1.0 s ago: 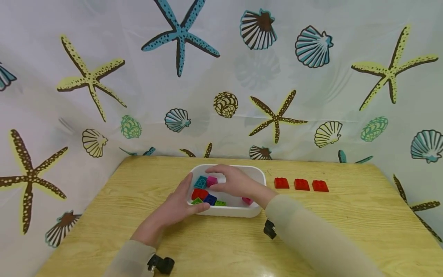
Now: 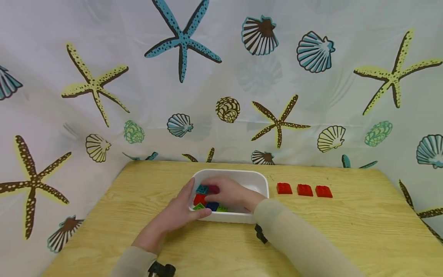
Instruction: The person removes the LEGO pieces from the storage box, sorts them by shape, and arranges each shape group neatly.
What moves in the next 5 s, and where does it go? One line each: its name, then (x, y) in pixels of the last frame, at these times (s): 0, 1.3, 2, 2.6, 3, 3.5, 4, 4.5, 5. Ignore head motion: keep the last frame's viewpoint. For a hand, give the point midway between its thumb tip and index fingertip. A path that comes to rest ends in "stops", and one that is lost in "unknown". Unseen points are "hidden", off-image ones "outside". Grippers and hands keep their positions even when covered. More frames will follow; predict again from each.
turquoise LEGO brick: (201, 189) (218, 187) (219, 182) (228, 178) (236, 176) (250, 175) (271, 174) (295, 173) (317, 170)
right hand: (193, 186) (202, 183) (205, 178) (215, 173) (222, 170) (236, 171) (255, 170) (276, 169) (297, 168)

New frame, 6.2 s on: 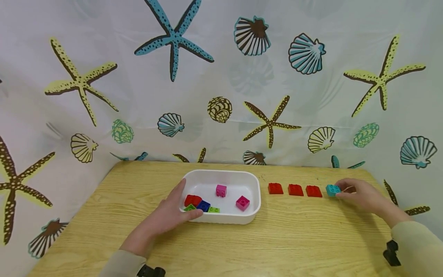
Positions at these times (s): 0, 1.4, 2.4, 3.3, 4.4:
right hand: (312, 185) (312, 187) (296, 171) (223, 169) (190, 196)

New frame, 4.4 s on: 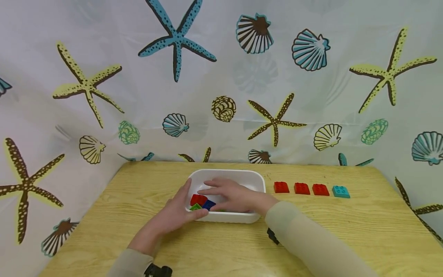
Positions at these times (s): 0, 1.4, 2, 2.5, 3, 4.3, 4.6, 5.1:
red LEGO brick: (198, 200) (202, 191) (202, 191) (203, 192) (203, 193) (216, 179) (229, 177) (254, 177)
dark blue LEGO brick: (208, 205) (212, 197) (215, 194) stops
right hand: (195, 195) (197, 193) (192, 187) (194, 188) (196, 188) (207, 175) (219, 175) (242, 173)

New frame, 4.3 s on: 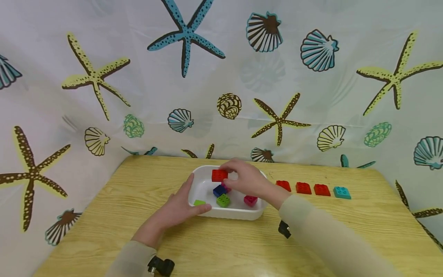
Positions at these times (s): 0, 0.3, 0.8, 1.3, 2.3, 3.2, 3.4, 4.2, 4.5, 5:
red LEGO brick: (219, 175) (233, 174) (258, 175) (290, 173) (342, 178) (366, 194) stops
right hand: (210, 172) (222, 171) (246, 170) (274, 170) (320, 174) (344, 188) (343, 189) (342, 188) (341, 187) (319, 170)

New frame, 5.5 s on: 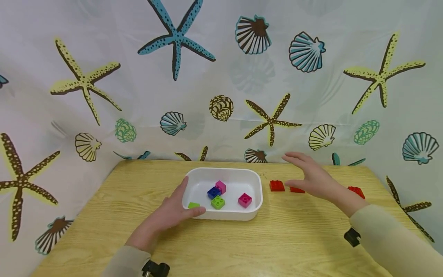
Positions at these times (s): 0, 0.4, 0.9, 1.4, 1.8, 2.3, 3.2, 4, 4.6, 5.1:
lime green LEGO brick: (194, 205) (194, 205) (194, 205) (194, 205) (194, 205) (194, 205) (200, 196) (201, 196) (202, 192) (202, 188)
right hand: (266, 166) (227, 171) (205, 178) (198, 189) (189, 190) (185, 194) (189, 187) (191, 190) (191, 188) (193, 185)

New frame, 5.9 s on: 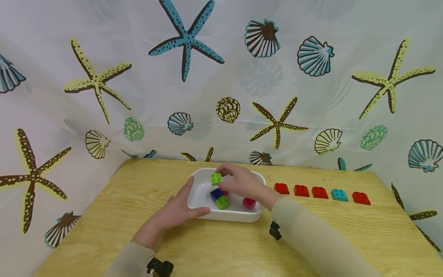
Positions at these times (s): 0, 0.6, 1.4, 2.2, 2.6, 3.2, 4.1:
lime green LEGO brick: (216, 178) (249, 178) (284, 193) (282, 205) (282, 206) stops
right hand: (206, 175) (236, 175) (267, 188) (266, 200) (266, 202) (265, 202) (236, 177)

